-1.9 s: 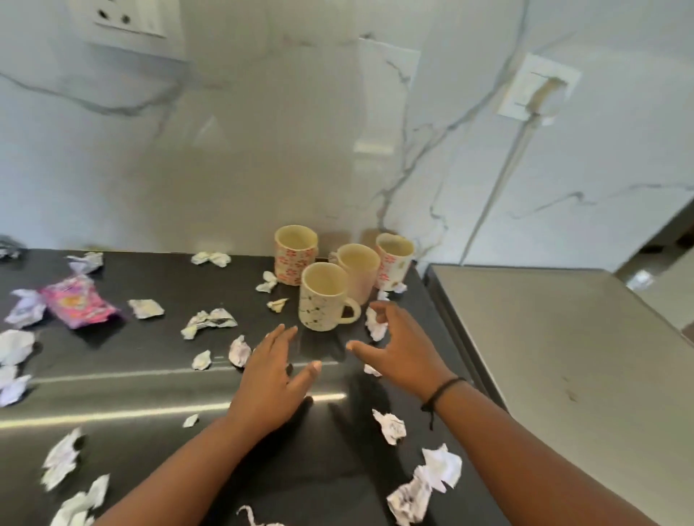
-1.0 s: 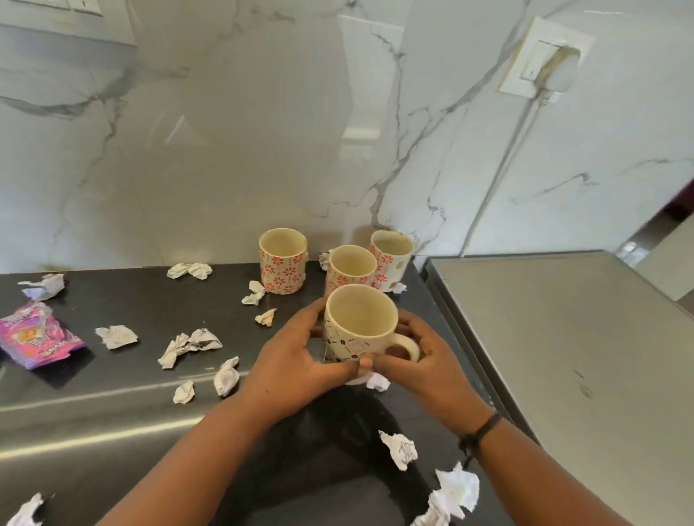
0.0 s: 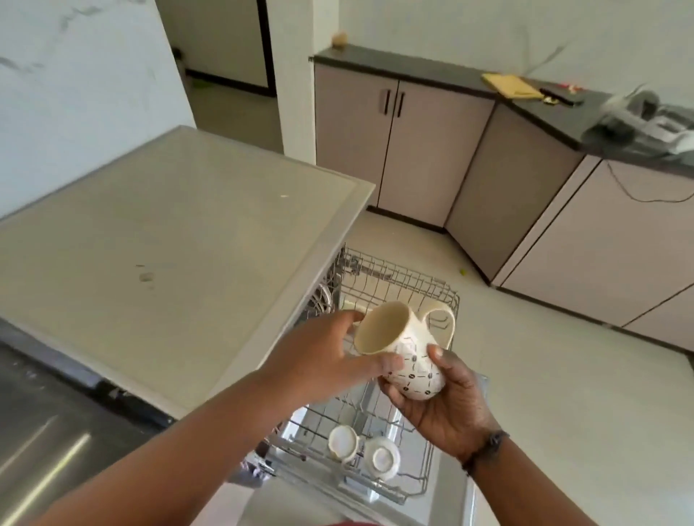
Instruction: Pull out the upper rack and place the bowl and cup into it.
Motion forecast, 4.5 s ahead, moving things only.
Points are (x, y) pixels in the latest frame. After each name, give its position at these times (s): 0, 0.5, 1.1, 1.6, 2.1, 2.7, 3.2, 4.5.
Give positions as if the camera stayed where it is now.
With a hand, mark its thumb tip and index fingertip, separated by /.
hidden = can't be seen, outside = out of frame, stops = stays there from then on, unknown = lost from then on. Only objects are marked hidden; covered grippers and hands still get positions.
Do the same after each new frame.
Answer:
white mug with black pattern: (401, 349) (332, 393) (297, 423) (304, 427) (318, 416) stops
left hand: (404, 365)/(377, 317) (284, 365)/(285, 312) (293, 363)/(288, 307) (296, 359)/(287, 306) (290, 358)/(270, 312) outside outside outside
right hand: (422, 355)/(389, 336) (333, 409)/(333, 366) (312, 437)/(299, 393) (322, 442)/(294, 393) (322, 349)/(329, 318) outside outside outside

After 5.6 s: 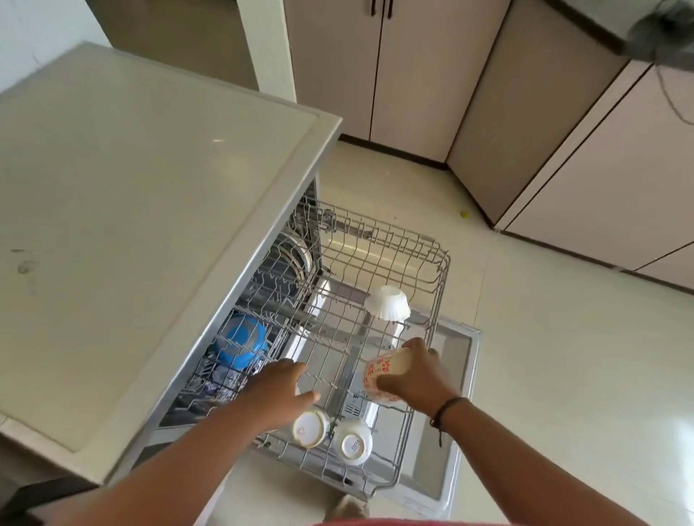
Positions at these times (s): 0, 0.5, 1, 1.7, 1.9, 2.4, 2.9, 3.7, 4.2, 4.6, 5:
cream mug with red flowers: (387, 375) (365, 370) (372, 385) (378, 391) stops
cream mug with red flowers: outside outside outside outside outside outside outside outside outside (309, 385) (329, 345)
left hand: (321, 388)/(308, 360) (299, 411)/(288, 375) (298, 411)/(284, 372) outside outside outside outside unknown
right hand: (374, 383)/(400, 350) (350, 386)/(371, 349) (347, 381)/(377, 346) (15, 378)/(63, 297) outside outside outside unknown

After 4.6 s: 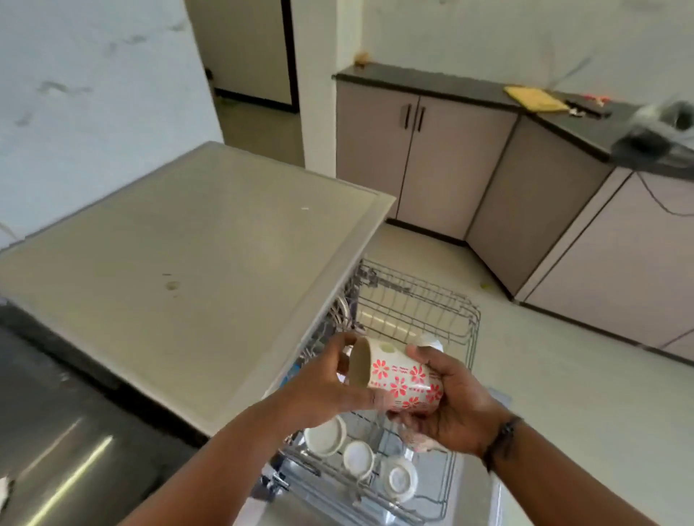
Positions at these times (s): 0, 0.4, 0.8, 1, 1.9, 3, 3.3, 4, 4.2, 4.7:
cream mug with red flowers: (395, 376) (386, 371) (374, 393) (369, 397) (373, 371) (374, 384) (367, 394) (375, 416) (375, 415) (374, 388)
left hand: (390, 404)/(369, 344) (390, 402)/(373, 368) (363, 408)/(333, 380) (354, 413)/(328, 395) (351, 416)/(325, 396) (354, 416)/(328, 392) (354, 416)/(328, 392) (357, 418)/(330, 395) (358, 422)/(331, 397) (364, 417)/(336, 395)
right hand: (398, 357)/(379, 373) (383, 372)/(391, 338) (372, 405)/(376, 365) (365, 409)/(369, 371) (363, 383)/(375, 347) (373, 399)/(371, 360) (363, 406)/(365, 366) (365, 397)/(379, 377) (368, 413)/(377, 381) (373, 395)/(372, 358)

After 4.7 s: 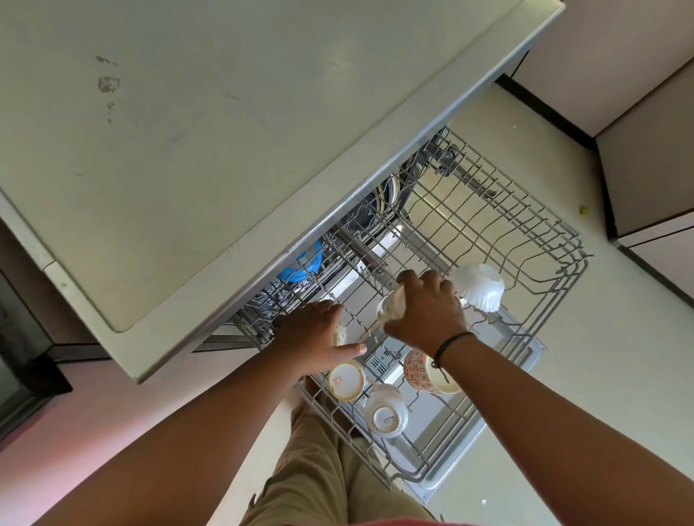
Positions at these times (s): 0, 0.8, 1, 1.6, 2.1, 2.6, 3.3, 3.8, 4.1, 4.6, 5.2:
cream mug with red flowers: hidden hidden hidden outside outside outside outside outside (436, 333) (389, 270) (352, 283)
left hand: (365, 348)/(342, 303) (364, 351)/(342, 305) (391, 360)/(369, 293) outside outside outside outside outside (253, 357)/(263, 238) (323, 240)/(347, 167) (323, 244)/(343, 172)
right hand: (386, 325)/(402, 278) (379, 329)/(411, 270) (417, 314)/(460, 259) (53, 312)/(79, 170) outside outside unknown

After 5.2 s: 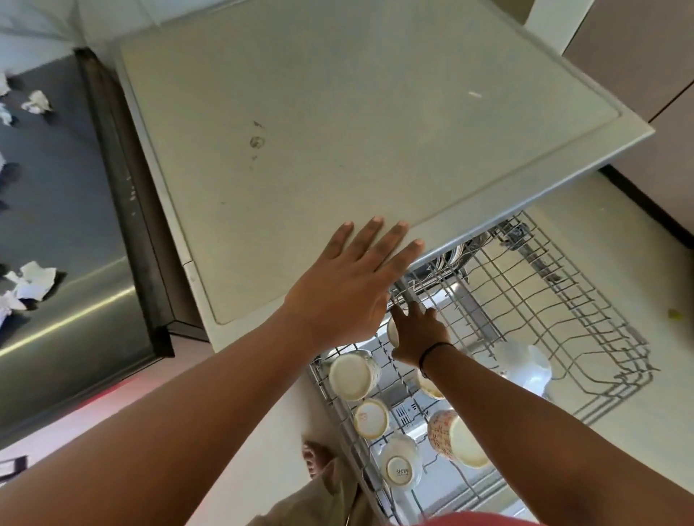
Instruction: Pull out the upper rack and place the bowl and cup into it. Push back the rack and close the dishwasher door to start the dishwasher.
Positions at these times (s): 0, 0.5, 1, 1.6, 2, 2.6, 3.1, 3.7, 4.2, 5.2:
cream mug with red flowers: (397, 329) (392, 330) (410, 336) (410, 336) (410, 336) (410, 336) (410, 336) (410, 336) (410, 336) hidden
grey wire upper dishwasher rack: (472, 363) (472, 363) (472, 363) (472, 363) (472, 363) (472, 363) (448, 347) (396, 266) (366, 222) (379, 229)
left hand: (382, 294)/(412, 240) (382, 296)/(411, 238) (394, 321)/(390, 255) outside outside outside outside/(443, 496) (362, 405)/(379, 361) (322, 342)/(353, 304) outside
right hand: (395, 354)/(394, 307) (389, 356)/(391, 306) (460, 401)/(494, 361) outside outside outside/(686, 482) (625, 379)/(577, 403) (538, 271)/(490, 291) (491, 222)/(455, 246) (568, 464)/(566, 473)

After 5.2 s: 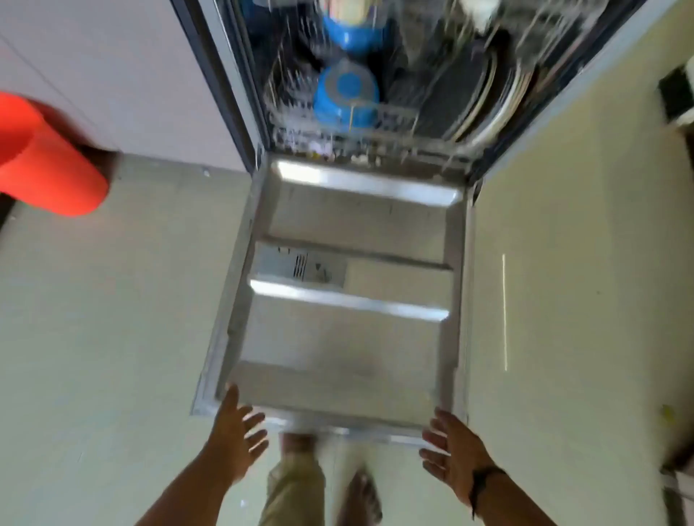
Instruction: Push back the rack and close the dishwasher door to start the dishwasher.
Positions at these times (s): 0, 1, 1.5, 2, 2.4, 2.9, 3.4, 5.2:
stainless steel dishwasher door: (347, 298) (346, 317) (415, 118) outside outside outside outside hidden
left hand: (239, 386)/(259, 407) (208, 442)/(235, 433) (191, 133)/(192, 119) outside outside outside outside unknown
right hand: (432, 411)/(422, 426) (503, 466)/(452, 454) outside/(667, 184) outside outside outside unknown

